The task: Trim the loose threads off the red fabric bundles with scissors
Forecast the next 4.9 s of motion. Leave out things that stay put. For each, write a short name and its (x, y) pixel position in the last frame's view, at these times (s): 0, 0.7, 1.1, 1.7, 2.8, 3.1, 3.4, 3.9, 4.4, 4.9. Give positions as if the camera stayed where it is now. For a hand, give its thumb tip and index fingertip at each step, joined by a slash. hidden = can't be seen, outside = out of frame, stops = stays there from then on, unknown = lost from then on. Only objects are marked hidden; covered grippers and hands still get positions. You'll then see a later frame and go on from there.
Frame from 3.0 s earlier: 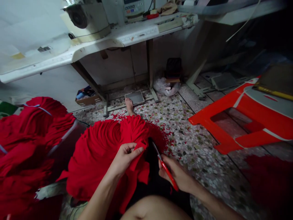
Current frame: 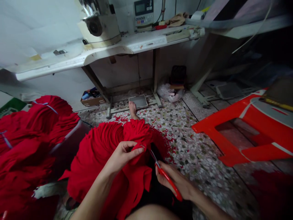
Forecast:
red-handled scissors: hidden (158, 173) (164, 179) (165, 175) (158, 157) (161, 150) (166, 155) (166, 163) (164, 169) (163, 175)
red fabric piece: (140, 152) (139, 161) (143, 164) (145, 173) hidden hidden hidden hidden hidden hidden
red fabric piece: hidden hidden hidden hidden (134, 140) (138, 141) (147, 161) (142, 153) (145, 153) (145, 158)
left hand: (144, 149)/(144, 152) (146, 162)/(143, 165) (149, 165)/(145, 170) (151, 171)/(148, 176) (133, 143)/(136, 142) (138, 141)/(138, 140) (149, 160)/(145, 163) (146, 151)/(143, 154) (150, 154)/(148, 157) (152, 159)/(150, 162)

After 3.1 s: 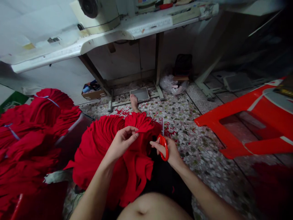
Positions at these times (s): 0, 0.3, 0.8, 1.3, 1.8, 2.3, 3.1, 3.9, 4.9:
red-handled scissors: (163, 144) (168, 149) (167, 157) (166, 162) (165, 167) (165, 168) (163, 158) (165, 151) (168, 168)
red fabric piece: (139, 134) (149, 154) (143, 147) (147, 146) (147, 151) (150, 158) hidden hidden hidden
red fabric piece: hidden hidden hidden hidden hidden hidden (137, 135) (143, 151) (146, 149)
left hand: (140, 134)/(139, 134) (150, 154)/(147, 156) (147, 144)/(145, 147) (152, 147)/(150, 150) (153, 153)/(151, 155) (160, 160)/(158, 163) (137, 137)/(139, 136) (150, 150)/(143, 152) (152, 150)/(151, 152)
right hand: (151, 142)/(157, 146) (153, 155)/(160, 151) (157, 157)/(163, 159) unknown

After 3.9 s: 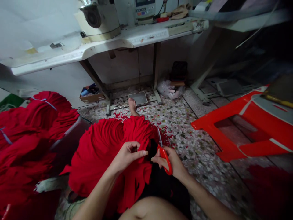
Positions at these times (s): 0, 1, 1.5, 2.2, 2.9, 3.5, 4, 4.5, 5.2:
red-handled scissors: (163, 153) (166, 171) (164, 170) (165, 172) (165, 159) (164, 160) (163, 170) stops
red fabric piece: (141, 153) (145, 152) (145, 154) (148, 163) hidden hidden hidden hidden hidden
red fabric piece: hidden hidden hidden hidden (133, 141) (145, 149) (144, 150) (144, 153) (147, 157)
left hand: (148, 152)/(142, 155) (150, 152)/(149, 154) (151, 156)/(149, 158) (156, 164)/(154, 169) (134, 143)/(133, 142) (146, 150)/(141, 152) (150, 151)/(149, 153) (150, 152)/(148, 157) (154, 159)/(152, 163)
right hand: (151, 159)/(159, 158) (159, 174)/(163, 174) (154, 176)/(165, 176) (156, 180)/(165, 179) (155, 159)/(163, 162) (155, 161)/(160, 164) (154, 172)/(160, 173) (153, 172)/(163, 173) (153, 173)/(163, 174)

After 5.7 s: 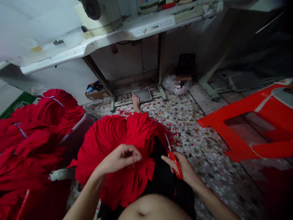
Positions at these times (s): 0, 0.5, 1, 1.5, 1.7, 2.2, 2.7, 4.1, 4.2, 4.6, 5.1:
red-handled scissors: (173, 159) (171, 158) (169, 168) (166, 165) (167, 165) (167, 168) (171, 164) (167, 168) (166, 167) (167, 168) (168, 170)
red fabric piece: hidden (141, 138) (148, 141) (150, 147) (150, 148) (154, 155) hidden hidden hidden hidden hidden
red fabric piece: hidden hidden hidden hidden hidden hidden hidden (150, 146) (150, 147) (151, 150) (154, 154)
left hand: (141, 160)/(140, 162) (144, 142)/(139, 141) (152, 142)/(150, 145) (157, 149)/(154, 153) (158, 151)/(153, 154) (162, 157)/(158, 162) (146, 194)/(147, 194) (154, 148)/(152, 151) (156, 150)/(154, 153) (158, 152)/(156, 154) (163, 159)/(159, 160)
right hand: (162, 157)/(169, 163) (160, 156)/(168, 163) (162, 169)/(165, 171) (156, 169)/(165, 171) (157, 169)/(167, 173) (158, 171)/(166, 172) (161, 165)/(170, 171) (159, 170)/(163, 173) (159, 170)/(164, 172) (158, 173)/(167, 175) (160, 173)/(165, 173)

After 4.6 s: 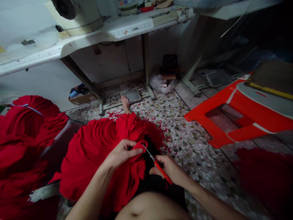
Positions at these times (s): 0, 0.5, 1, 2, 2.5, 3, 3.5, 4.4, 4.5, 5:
red-handled scissors: (157, 164) (158, 167) (166, 164) (157, 154) (149, 146) (152, 143) (152, 143) (148, 160) (149, 160) (152, 164)
red fabric piece: (140, 149) (143, 153) (138, 174) hidden hidden hidden hidden hidden hidden hidden
red fabric piece: hidden hidden hidden (118, 134) (133, 154) (132, 151) (132, 151) (128, 151) (128, 151) (133, 153)
left hand: (145, 151)/(145, 153) (150, 156)/(148, 158) (147, 183)/(147, 186) (123, 138)/(119, 137) (135, 160)/(130, 155) (132, 149)/(131, 141) (136, 155)/(135, 160) (133, 151)/(132, 154) (133, 150)/(133, 154) (138, 153)/(138, 157)
right hand: (148, 171)/(157, 171) (150, 171)/(155, 170) (155, 163)/(162, 167) (148, 156)/(155, 159) (134, 154)/(143, 149) (138, 151)/(147, 147) (135, 149)/(145, 149) (139, 168)/(149, 165) (140, 169)/(151, 166) (143, 170)/(151, 169)

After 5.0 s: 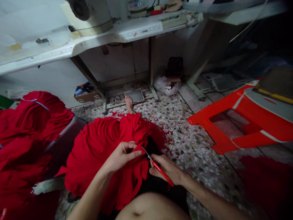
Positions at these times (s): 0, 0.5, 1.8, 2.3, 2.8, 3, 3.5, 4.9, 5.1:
red-handled scissors: (156, 165) (162, 164) hidden hidden (163, 143) (160, 159) (156, 162) (160, 164) (166, 162)
red fabric piece: hidden hidden hidden hidden (142, 148) (138, 144) (138, 147) (142, 159) hidden

